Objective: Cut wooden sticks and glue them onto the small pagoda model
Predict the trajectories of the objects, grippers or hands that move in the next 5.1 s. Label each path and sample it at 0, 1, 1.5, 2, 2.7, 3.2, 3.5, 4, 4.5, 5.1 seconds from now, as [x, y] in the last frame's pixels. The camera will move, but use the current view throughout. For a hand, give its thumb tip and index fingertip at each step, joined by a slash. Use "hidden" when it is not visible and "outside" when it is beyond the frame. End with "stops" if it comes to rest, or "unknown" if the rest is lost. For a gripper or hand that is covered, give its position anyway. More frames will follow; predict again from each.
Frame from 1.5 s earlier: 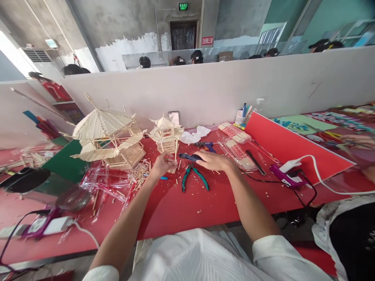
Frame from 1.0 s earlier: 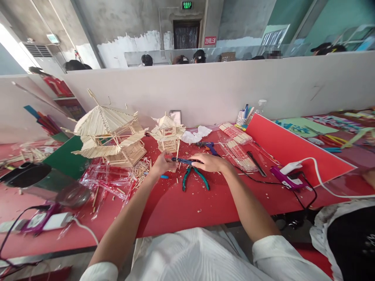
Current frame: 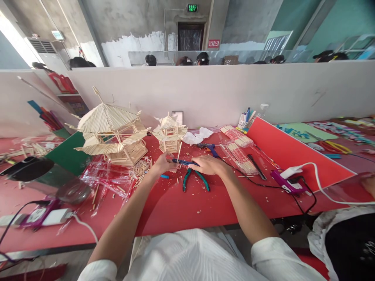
dark blue cutting pliers: [186, 162] [191, 160] [187, 161] [183, 163] [183, 160] [201, 152] [203, 161] [205, 162] [209, 158] [218, 160]
left hand: [182, 165]/[173, 158] [178, 175]/[175, 175] [178, 165]/[181, 156] [175, 165]/[179, 157] [175, 163]/[178, 157] [175, 176]/[174, 174] [178, 173]/[174, 176] [174, 178]/[179, 181] [178, 173]/[182, 175] [180, 175]/[182, 178]
right hand: [189, 166]/[193, 167] [192, 164]/[194, 164] [187, 165]/[192, 166] [184, 166]/[190, 165] [183, 164]/[190, 164] [200, 156]/[205, 155] [198, 165]/[206, 156] [198, 166]/[207, 156] [197, 157]/[199, 154] [185, 167]/[183, 170]

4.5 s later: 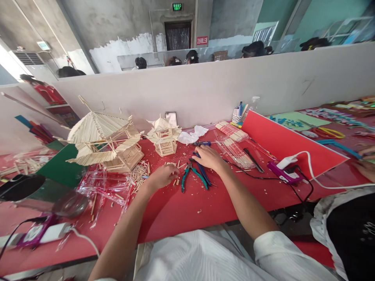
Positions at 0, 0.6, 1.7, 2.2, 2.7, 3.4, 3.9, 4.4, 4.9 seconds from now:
long thin wooden stick: hidden hidden [184, 148] [181, 152] [173, 158] stops
left hand: [176, 175]/[180, 177] [179, 177]/[180, 179] [154, 162]/[157, 163] [157, 164]/[160, 164] [175, 163]/[173, 158] [173, 165]/[171, 161] [171, 159]/[167, 157] [175, 162]/[172, 161] [174, 161]/[171, 159]
right hand: [193, 157]/[196, 154] [182, 168]/[181, 171] [188, 153]/[186, 153] [185, 155]/[185, 155] [174, 163]/[171, 163] [173, 168]/[171, 162] [177, 162]/[177, 163] [175, 162]/[175, 163] [175, 161]/[174, 162]

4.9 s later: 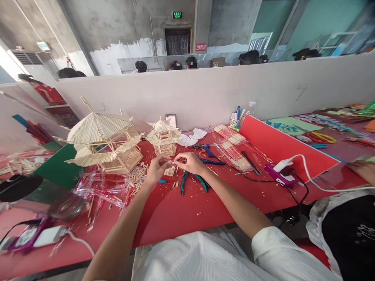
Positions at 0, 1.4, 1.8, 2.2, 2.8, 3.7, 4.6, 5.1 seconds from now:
dark blue cutting pliers: [209, 162] [209, 162] [209, 162] [209, 162] [209, 162] [193, 159] [178, 163] [176, 164]
long thin wooden stick: [175, 162] [175, 163] [175, 161] [175, 158] [174, 155] [171, 154] stops
left hand: [174, 163]/[171, 161] [172, 165]/[174, 162] [171, 168]/[174, 159] [170, 170]/[172, 162] [175, 167]/[168, 161] [173, 165]/[166, 160] [172, 164]/[162, 159] [172, 165]/[163, 160]
right hand: [175, 163]/[174, 164] [176, 165]/[174, 165] [176, 168]/[174, 168] [174, 166]/[172, 166] [176, 159]/[175, 156] [197, 163]/[195, 159] [185, 167]/[180, 163] [181, 165]/[184, 166]

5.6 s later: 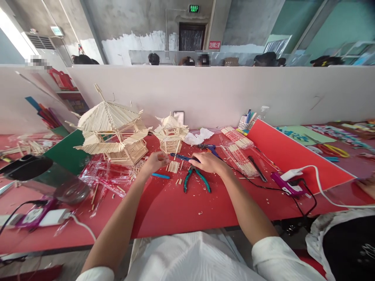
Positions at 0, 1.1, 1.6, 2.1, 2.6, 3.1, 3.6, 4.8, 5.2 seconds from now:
dark blue cutting pliers: [185, 158] [182, 160] [194, 157] [203, 158] [209, 158] [218, 165] stops
long thin wooden stick: [176, 151] hidden hidden hidden hidden hidden hidden [185, 160] [185, 161]
left hand: [172, 162]/[168, 161] [172, 162]/[174, 156] [172, 162]/[173, 158] [173, 174]/[176, 173] [174, 177]/[178, 178] [170, 174]/[178, 176] [171, 174]/[178, 177] [171, 174]/[179, 179] [171, 174]/[176, 180]
right hand: [190, 161]/[193, 162] [184, 163]/[190, 164] [196, 161]/[199, 159] [200, 163]/[206, 155] [196, 160]/[201, 155] [183, 164]/[176, 160] [183, 168]/[179, 171] [183, 158]/[181, 153] [185, 160]/[182, 154]

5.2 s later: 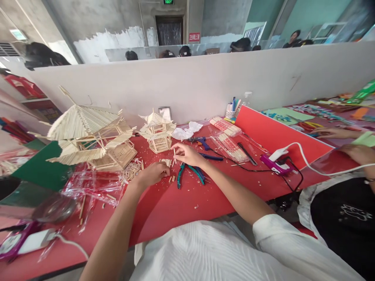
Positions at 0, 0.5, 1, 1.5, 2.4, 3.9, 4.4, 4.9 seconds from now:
long thin wooden stick: [174, 158] [173, 168] [171, 171] [171, 174] stops
short wooden stick piece: hidden hidden [165, 161] [169, 161] [170, 158] [171, 154] stops
left hand: [163, 174]/[169, 178] [164, 173]/[167, 177] [163, 163]/[165, 167] [167, 162]/[169, 163] [173, 160]/[170, 159] [169, 158]/[173, 158] stops
right hand: [174, 157]/[171, 151] [176, 164]/[175, 164] [175, 166]/[175, 167] [172, 165]/[169, 162] [171, 165]/[170, 158] [171, 156]/[172, 153] [170, 155]/[173, 154] [170, 157]/[170, 155]

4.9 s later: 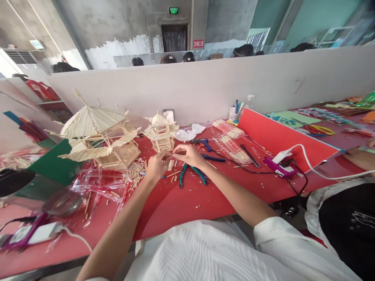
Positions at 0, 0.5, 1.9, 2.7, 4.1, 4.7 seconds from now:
dark blue cutting pliers: [210, 158] [210, 158] [210, 158] [210, 158] [195, 150] [198, 162]
short wooden stick piece: [172, 155] [171, 155] [170, 155] [171, 154] [164, 151] [165, 152]
left hand: [172, 158]/[174, 157] [173, 156]/[172, 157] [174, 155]/[171, 154] [175, 156]/[172, 153] [167, 152]/[164, 150] [167, 153]/[164, 151]
right hand: [172, 156]/[173, 155] [173, 157]/[174, 155] [173, 156]/[173, 155] [172, 156]/[173, 156] [194, 154]/[198, 151] [191, 157]/[187, 155]

